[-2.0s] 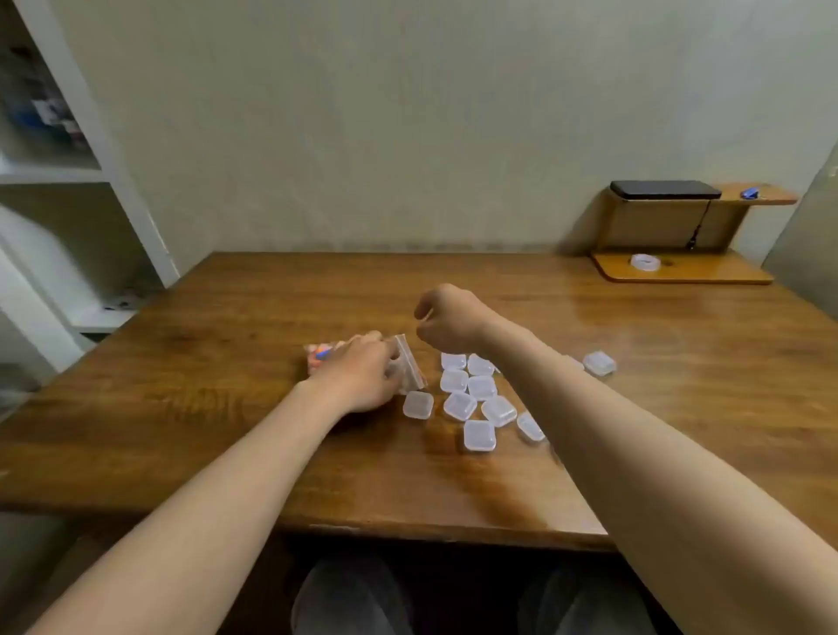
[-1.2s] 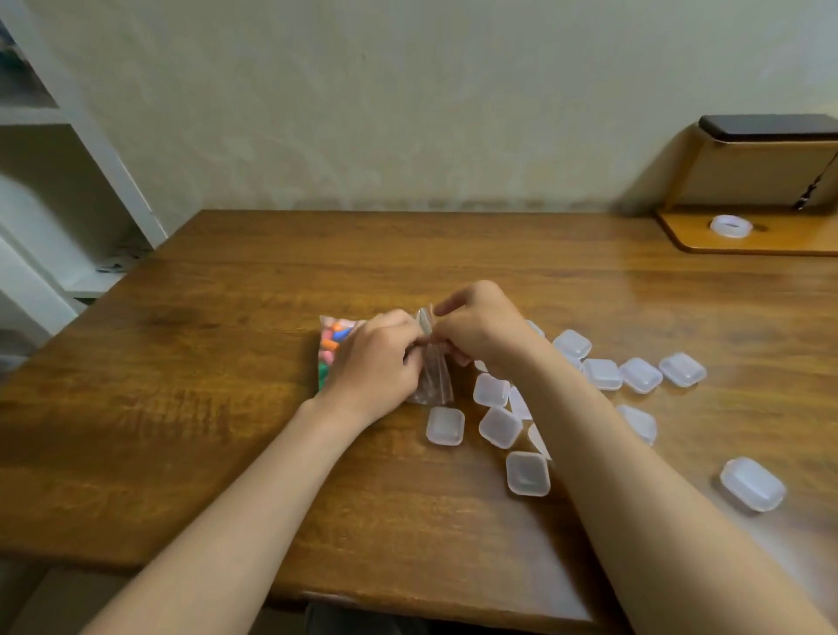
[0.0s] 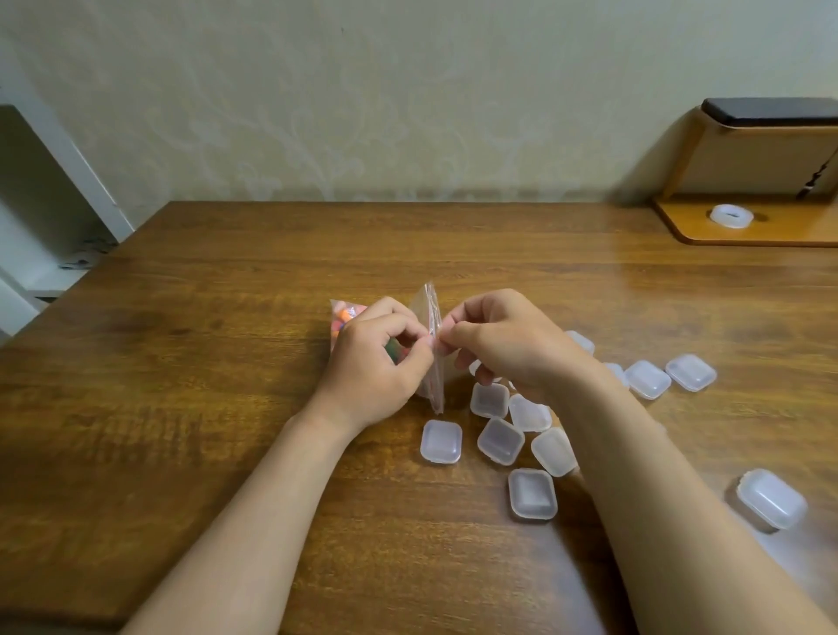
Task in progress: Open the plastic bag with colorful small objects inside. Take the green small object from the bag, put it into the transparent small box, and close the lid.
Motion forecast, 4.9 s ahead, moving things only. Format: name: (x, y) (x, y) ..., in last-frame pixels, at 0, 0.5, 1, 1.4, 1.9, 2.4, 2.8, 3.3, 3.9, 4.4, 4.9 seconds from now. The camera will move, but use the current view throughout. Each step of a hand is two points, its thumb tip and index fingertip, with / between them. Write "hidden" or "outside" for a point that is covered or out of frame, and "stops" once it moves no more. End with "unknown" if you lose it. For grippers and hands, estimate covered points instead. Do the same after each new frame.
clear zip bag of colorful earplugs: (390, 347) (391, 347) (392, 347) (410, 342) (415, 345) (410, 341) (412, 338) (419, 335) (381, 348) stops
small transparent hinged box: (531, 338) (531, 338) (531, 338) (531, 338) (531, 338) (531, 338) (531, 338) (531, 338) (531, 338) (538, 329) (541, 320)
left hand: (425, 340)/(424, 350) (424, 337)/(421, 353) (414, 336)/(412, 356) (372, 309)/(370, 331) (385, 327)/(400, 332) (417, 353)/(409, 305) (445, 370)/(409, 286) (447, 357)/(409, 299) (521, 336)/(495, 274) (514, 344)/(506, 328) (508, 341)/(505, 313)
right hand: (444, 328)/(441, 343) (435, 329)/(438, 345) (438, 328)/(439, 344) (473, 326)/(478, 338) (463, 313)/(473, 326) (452, 306)/(456, 301) (461, 296)/(465, 290) (501, 266)/(495, 268) (532, 318)/(522, 290) (514, 331)/(512, 304) (521, 334)/(524, 298)

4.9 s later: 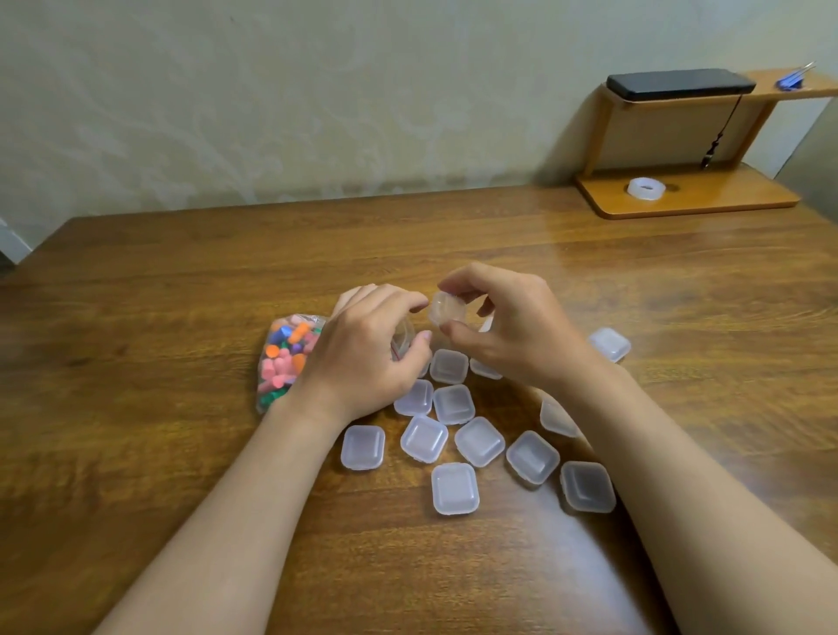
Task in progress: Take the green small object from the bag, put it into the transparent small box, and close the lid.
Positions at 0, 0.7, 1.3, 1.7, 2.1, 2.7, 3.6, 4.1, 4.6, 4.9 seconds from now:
clear zip bag of colorful earplugs: (299, 356) (299, 356) (299, 356) (299, 356) (342, 356) (326, 359) (327, 370) stops
small transparent hinged box: (448, 310) (432, 307) (423, 310) (376, 268) (347, 295) (351, 303) (358, 313) (365, 318) (363, 318) (355, 307)
green foam earplug: hidden hidden hidden hidden hidden hidden (400, 303) (370, 329) (369, 333) (361, 317)
left hand: (427, 334)/(424, 306) (431, 321)/(424, 300) (392, 292)/(402, 279) (336, 254)/(346, 225) (320, 283)/(330, 256) (324, 298)/(337, 270) (340, 311)/(352, 270) (350, 327)/(366, 276) (356, 325)/(367, 274) (350, 317)/(346, 258)
right hand: (438, 325)/(439, 288) (442, 294)/(435, 277) (441, 325)/(424, 283) (429, 311)/(418, 293) (397, 335)/(400, 329) (393, 334)/(400, 348) (417, 303)/(412, 296) (384, 327)/(379, 323) (381, 325)/(371, 317) (419, 324)/(413, 319)

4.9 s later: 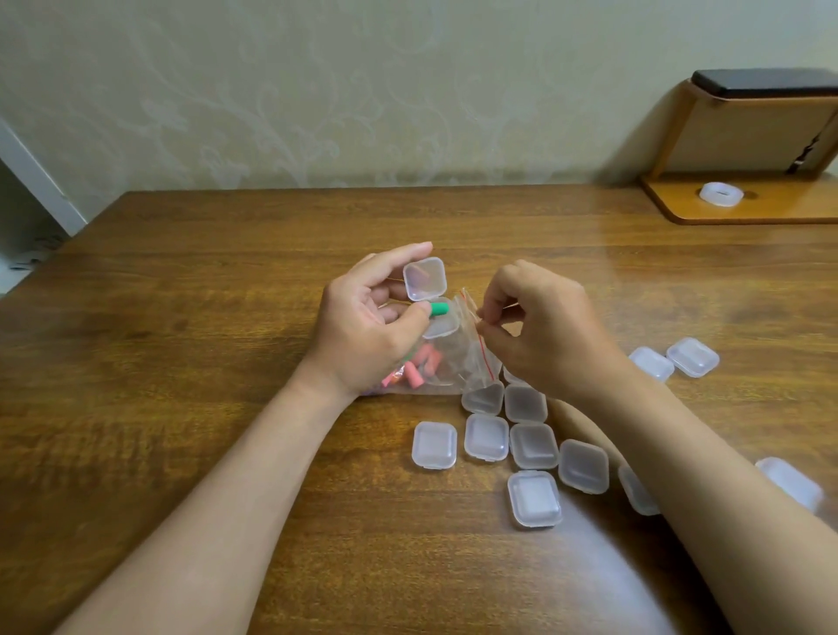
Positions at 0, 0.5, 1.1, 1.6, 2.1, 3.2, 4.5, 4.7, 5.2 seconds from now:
clear zip bag of colorful earplugs: (426, 361) (407, 350) (399, 370) (397, 375) (408, 369) (419, 379) stops
small transparent hinged box: (431, 299) (384, 274) (398, 312) (400, 314) (397, 317) (433, 305) (451, 295) (450, 296) (404, 288)
green foam earplug: (439, 309) (394, 279) (409, 324) (412, 327) (405, 327) (437, 315) (451, 293) (450, 295) (405, 285)
green foam earplug: hidden hidden hidden hidden (452, 342) (442, 325) (453, 300) (452, 301) (405, 291)
left hand: (426, 308)/(430, 245) (373, 274)/(364, 226) (400, 300)/(406, 297) (403, 299)/(405, 301) (402, 296)/(404, 301) (428, 307)/(441, 288) (442, 309)/(443, 270) (439, 308)/(443, 272) (393, 293)/(393, 264)
right hand: (492, 321)/(490, 315) (470, 327)/(483, 342) (429, 354)/(441, 358) (422, 359)/(440, 366) (473, 341)/(460, 341) (471, 316)/(445, 302) (469, 302)/(460, 274) (467, 301)/(460, 277) (451, 333)/(448, 285)

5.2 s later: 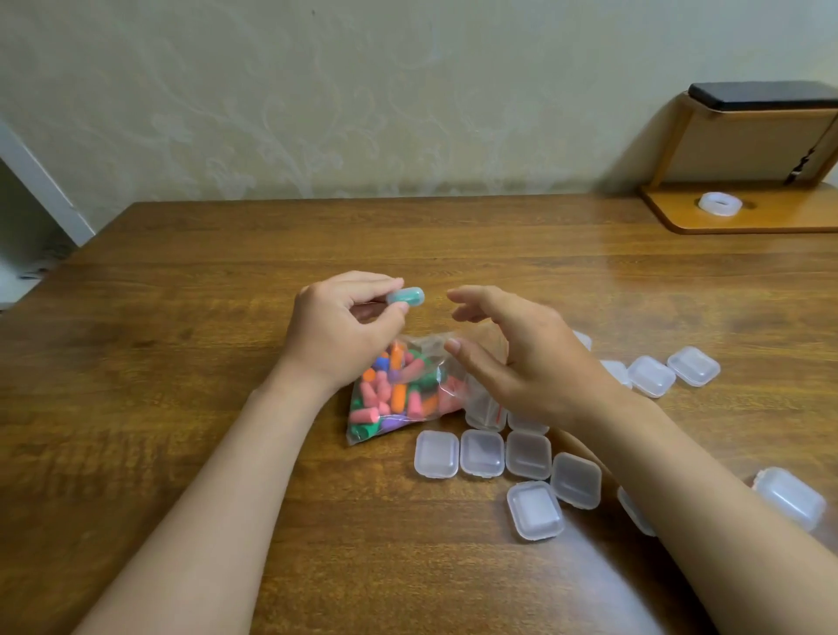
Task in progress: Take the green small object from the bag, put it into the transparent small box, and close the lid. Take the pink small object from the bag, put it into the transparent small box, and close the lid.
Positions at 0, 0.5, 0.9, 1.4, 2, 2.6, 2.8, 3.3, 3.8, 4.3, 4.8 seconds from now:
clear zip bag of colorful earplugs: (416, 385) (416, 385) (416, 385) (416, 385) (416, 385) (457, 395) (458, 393) (459, 392) (459, 392) (459, 392) (437, 393)
small transparent hinged box: (406, 297) (386, 309) (388, 315) (393, 315) (391, 312) (388, 309) (388, 309) (388, 309) (388, 309) hidden hidden
small transparent hinged box: (579, 342) (579, 342) (579, 342) (579, 342) (568, 339) (558, 336) (537, 322) (493, 323) (488, 329) (434, 302) (441, 309)
green foam earplug: (407, 295) (386, 306) (388, 311) hidden hidden (387, 306) (387, 306) (387, 306) (387, 306) hidden hidden
green foam earplug: (407, 300) (386, 313) (389, 319) hidden hidden hidden hidden hidden hidden hidden hidden
left hand: (395, 302)/(395, 274) (372, 318)/(381, 289) (368, 310)/(382, 289) (378, 318)/(396, 308) (440, 325)/(452, 314) (455, 342)/(467, 341) (461, 335)/(465, 336) (492, 339)/(473, 302) (469, 323)/(463, 309) (408, 285)/(421, 269) (419, 302)/(424, 262)
right hand: (453, 342)/(449, 294) (453, 363)/(433, 330) (451, 364)/(430, 325) (453, 368)/(431, 333) (540, 304)/(509, 283) (550, 327)/(532, 313) (531, 307)/(527, 297) (515, 342)/(492, 305) (506, 357)/(484, 313) (534, 344)/(531, 332) (482, 381)/(474, 388)

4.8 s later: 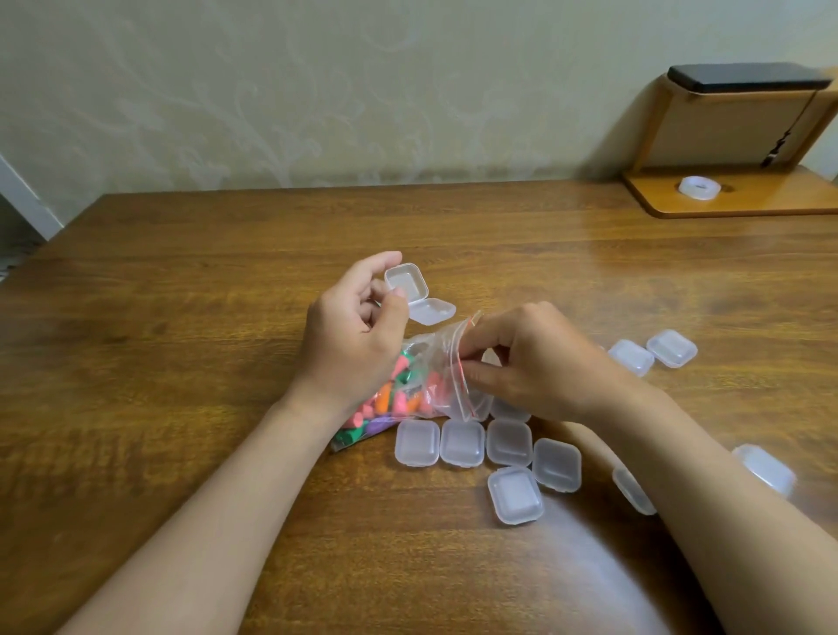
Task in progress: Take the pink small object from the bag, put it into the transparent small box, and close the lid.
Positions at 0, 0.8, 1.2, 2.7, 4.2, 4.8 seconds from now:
clear zip bag of colorful earplugs: (412, 381) (410, 382) (416, 379) (416, 382) (414, 389) (421, 396)
pink foam earplug: hidden hidden (485, 337) (421, 300) stops
left hand: (397, 290)/(402, 249) (400, 294)/(404, 253) (394, 286)/(396, 241) (412, 302)/(403, 255) (421, 307)/(411, 258) (424, 304)/(403, 249)
right hand: (463, 369)/(455, 376) (460, 376)/(466, 383) (495, 326)/(497, 333) (462, 372)/(459, 376) (446, 387)/(453, 388) (477, 311)/(493, 308)

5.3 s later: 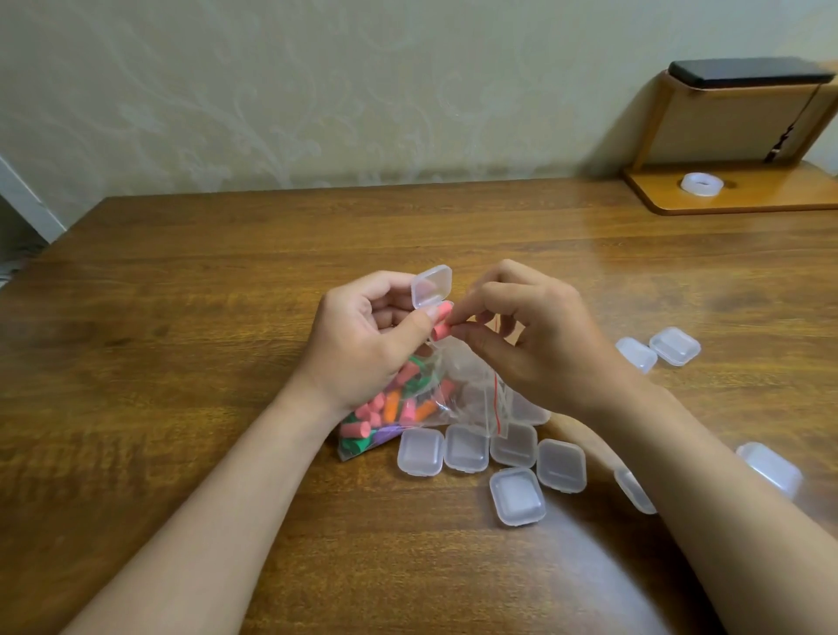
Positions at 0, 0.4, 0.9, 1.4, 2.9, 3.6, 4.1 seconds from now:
clear zip bag of colorful earplugs: (424, 398) (424, 398) (424, 398) (424, 398) (424, 398) (424, 398) (443, 393)
small transparent hinged box: (435, 305) (431, 301) (446, 302) (453, 310) (405, 302) (401, 303) hidden
pink foam earplug: (443, 310) (435, 307) (444, 304) (451, 308) (403, 298) (401, 299) hidden
pink foam earplug: (443, 329) (441, 325) (448, 310) (453, 314) (404, 306) (401, 307) hidden
left hand: (440, 309)/(434, 288) (430, 304)/(425, 277) (449, 339)/(445, 269) (449, 325)/(453, 298) (345, 304)/(365, 295) (347, 302)/(369, 298) (473, 309)/(487, 307)
right hand: (450, 328)/(445, 322) (472, 324)/(464, 290) (465, 315)/(459, 267) (464, 315)/(465, 300) (440, 299)/(414, 298) (460, 280)/(435, 284) (506, 369)/(500, 339)

